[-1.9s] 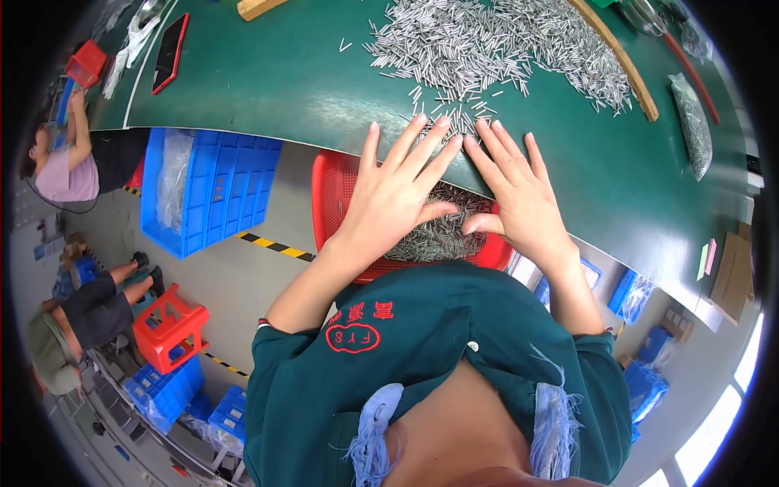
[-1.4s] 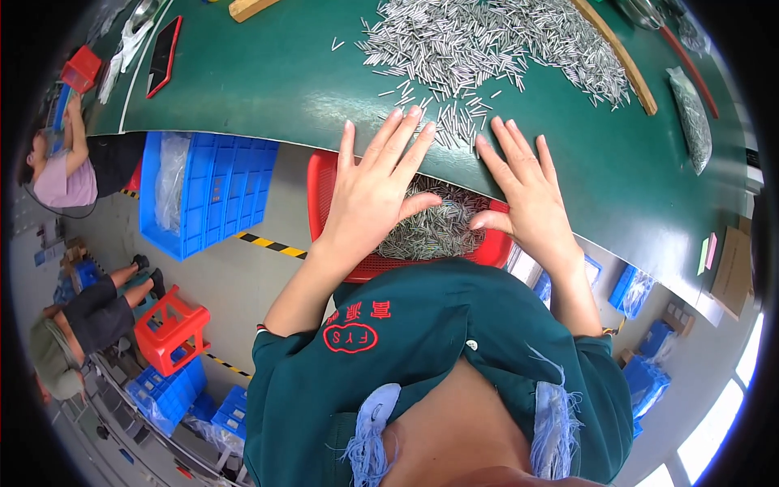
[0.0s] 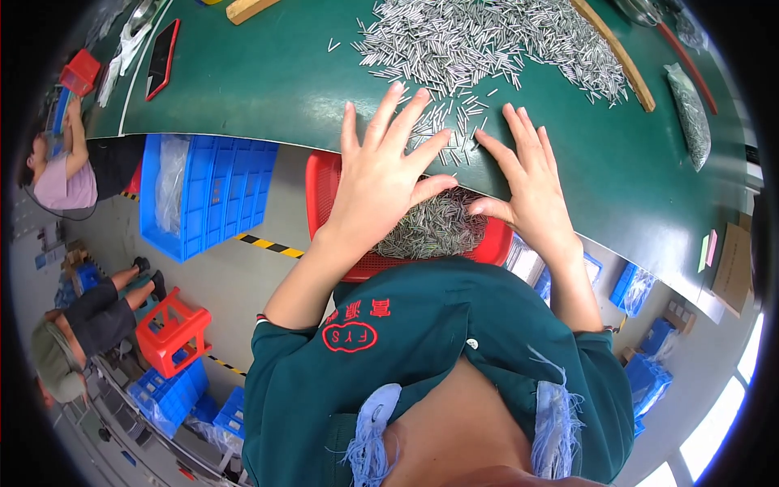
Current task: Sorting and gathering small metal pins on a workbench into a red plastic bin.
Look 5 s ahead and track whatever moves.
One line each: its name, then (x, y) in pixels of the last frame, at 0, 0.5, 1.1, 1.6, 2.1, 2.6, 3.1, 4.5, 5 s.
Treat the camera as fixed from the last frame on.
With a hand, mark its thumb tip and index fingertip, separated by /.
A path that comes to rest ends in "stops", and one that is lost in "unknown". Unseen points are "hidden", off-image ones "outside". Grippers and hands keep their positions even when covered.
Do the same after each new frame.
left hand: (449, 185)/(452, 131) (437, 197)/(439, 139) (437, 213)/(442, 156) (413, 192)/(412, 133) (421, 202)/(425, 150) (429, 203)/(437, 156) (420, 197)/(421, 150) (431, 210)/(436, 172) (453, 209)/(457, 167)
right hand: (463, 212)/(480, 127) (467, 216)/(491, 125) (459, 260)/(457, 165) (449, 243)/(446, 150) (451, 227)/(456, 146) (457, 232)/(460, 151) (464, 236)/(485, 149) (452, 227)/(473, 140) (565, 148)/(582, 128)

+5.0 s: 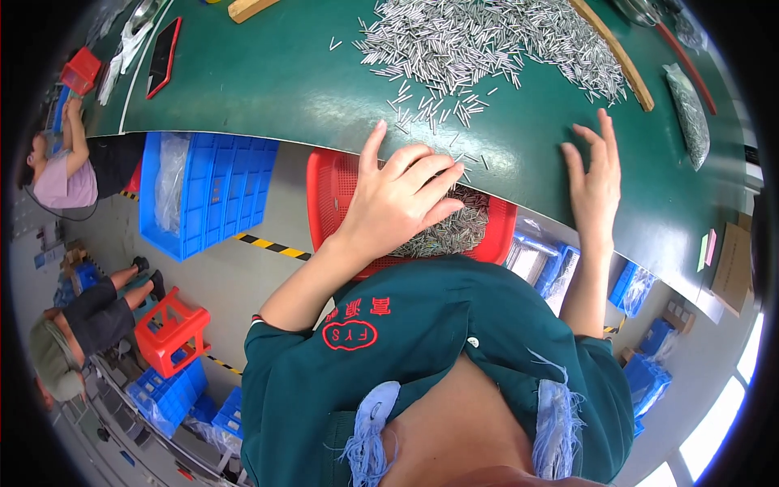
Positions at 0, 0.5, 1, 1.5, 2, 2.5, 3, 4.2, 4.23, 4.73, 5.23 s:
small bunch of metal pins: (441, 122) (436, 113) (436, 111) (436, 111) (436, 111) (442, 114) (429, 121) (433, 131) (431, 137) (426, 151) (423, 174)
left hand: (453, 207)/(457, 165) (455, 214)/(468, 169) (443, 228)/(445, 203) (451, 213)/(457, 164) (472, 204)/(481, 159) (446, 191)/(446, 135) (406, 183)/(388, 123) (436, 198)/(427, 121) (434, 206)/(427, 127) (391, 203)/(378, 133) (411, 218)/(417, 145)
right hand: (564, 147)/(580, 127) (594, 134)/(611, 122) (473, 165)/(471, 130) (494, 171)/(499, 134) (514, 145)/(523, 124) (478, 173)/(480, 127) (461, 200)/(464, 139) (442, 234)/(435, 130) (443, 242)/(433, 137) (470, 241)/(471, 149) (439, 254)/(427, 155)

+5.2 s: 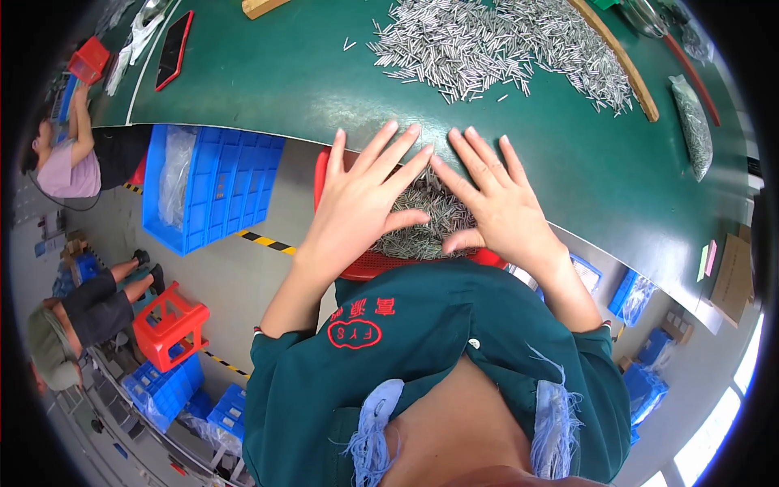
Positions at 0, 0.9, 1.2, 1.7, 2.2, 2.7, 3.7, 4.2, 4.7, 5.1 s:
left hand: (417, 220)/(426, 148) (399, 203)/(387, 131) (401, 206)/(392, 134) (397, 208)/(388, 137) stops
right hand: (444, 257)/(436, 158) (603, 141)/(638, 124) (535, 135)/(561, 88) (509, 124)/(537, 81) (507, 124)/(532, 78) (506, 134)/(532, 89) (496, 132)/(521, 87) (497, 136)/(519, 91) (538, 143)/(569, 104) (623, 162)/(647, 155)

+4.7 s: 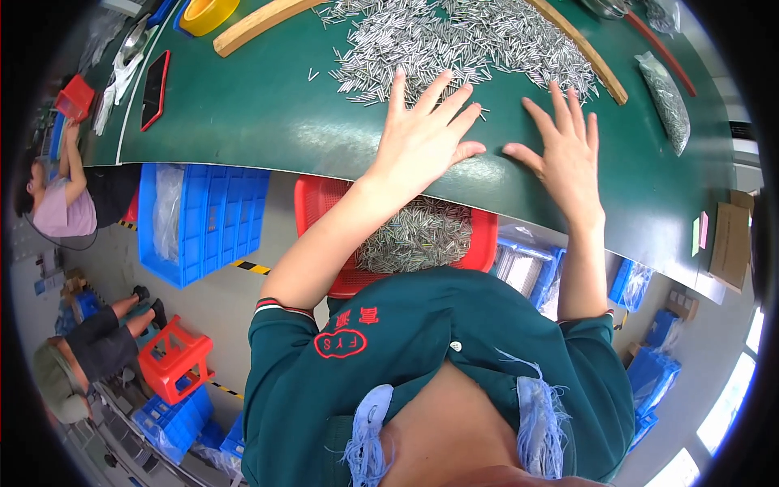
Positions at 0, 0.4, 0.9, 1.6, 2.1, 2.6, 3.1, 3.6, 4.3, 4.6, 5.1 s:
small bunch of metal pins: hidden hidden hidden hidden hidden hidden hidden (409, 92) (406, 126) (407, 130) (408, 134)
right hand: (507, 146)/(534, 102) (597, 151)/(622, 140) (585, 151)/(609, 131) (596, 137)/(616, 114) (566, 135)/(587, 107) (519, 120)/(531, 92) (635, 162)/(646, 161) (468, 158)/(498, 90) (431, 218)/(448, 123) (438, 232)/(451, 144) (438, 230)/(444, 148)

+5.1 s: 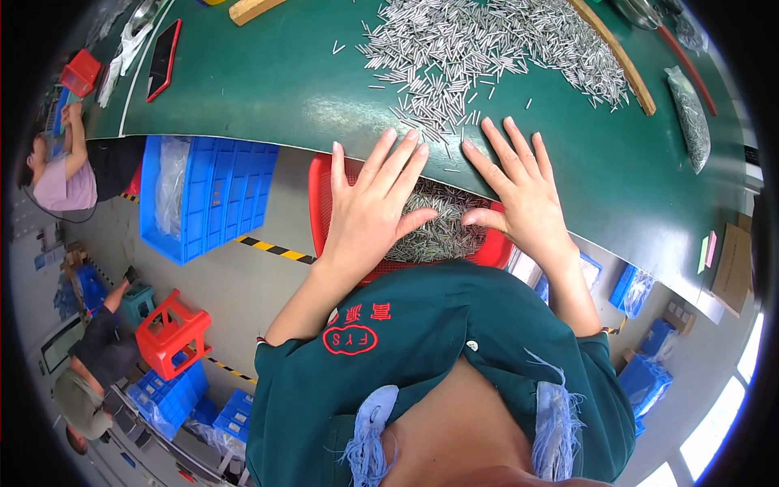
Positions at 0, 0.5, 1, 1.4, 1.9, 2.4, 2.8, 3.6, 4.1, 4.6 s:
small bunch of metal pins: (436, 119) (439, 126) (451, 146) (450, 142) (466, 144) (480, 154) (467, 152) (465, 158) (462, 168) (436, 205)
left hand: (430, 213)/(422, 146) (445, 215)/(445, 148) (450, 213)/(447, 140) (449, 214)/(447, 137) (463, 222)/(463, 145) (472, 233)/(480, 152) (445, 226)/(447, 142) (451, 227)/(453, 140) (453, 219)/(452, 139) (430, 257)/(430, 176)
right hand: (459, 222)/(472, 137) (463, 218)/(488, 124) (461, 237)/(470, 128) (461, 232)/(466, 131) (462, 216)/(487, 113) (464, 219)/(492, 109) (465, 230)/(480, 118) (455, 229)/(464, 127) (458, 243)/(466, 128) (461, 283)/(440, 168)

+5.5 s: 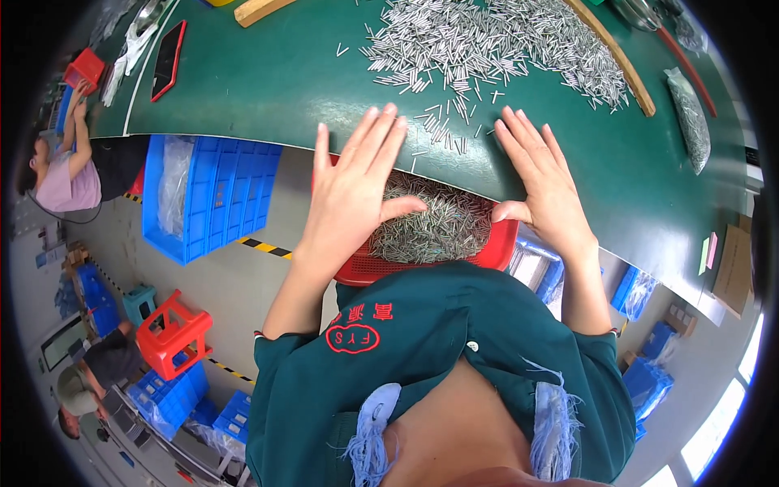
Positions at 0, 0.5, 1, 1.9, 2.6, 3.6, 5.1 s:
small bunch of metal pins: (444, 128) (447, 142) (446, 155) (440, 146) (442, 139) (442, 140) (443, 148)
left hand: (426, 212)/(404, 122) (441, 228)/(440, 145) (452, 205)/(441, 117) (426, 145)/(390, 72) (433, 225)/(420, 138) (446, 188)/(429, 115) (354, 159)/(303, 100)
right hand: (482, 226)/(495, 124) (466, 260)/(459, 155) (463, 223)/(470, 119) (456, 199)/(464, 97) (459, 241)/(459, 134) (438, 171)/(447, 93) (463, 222)/(483, 126)

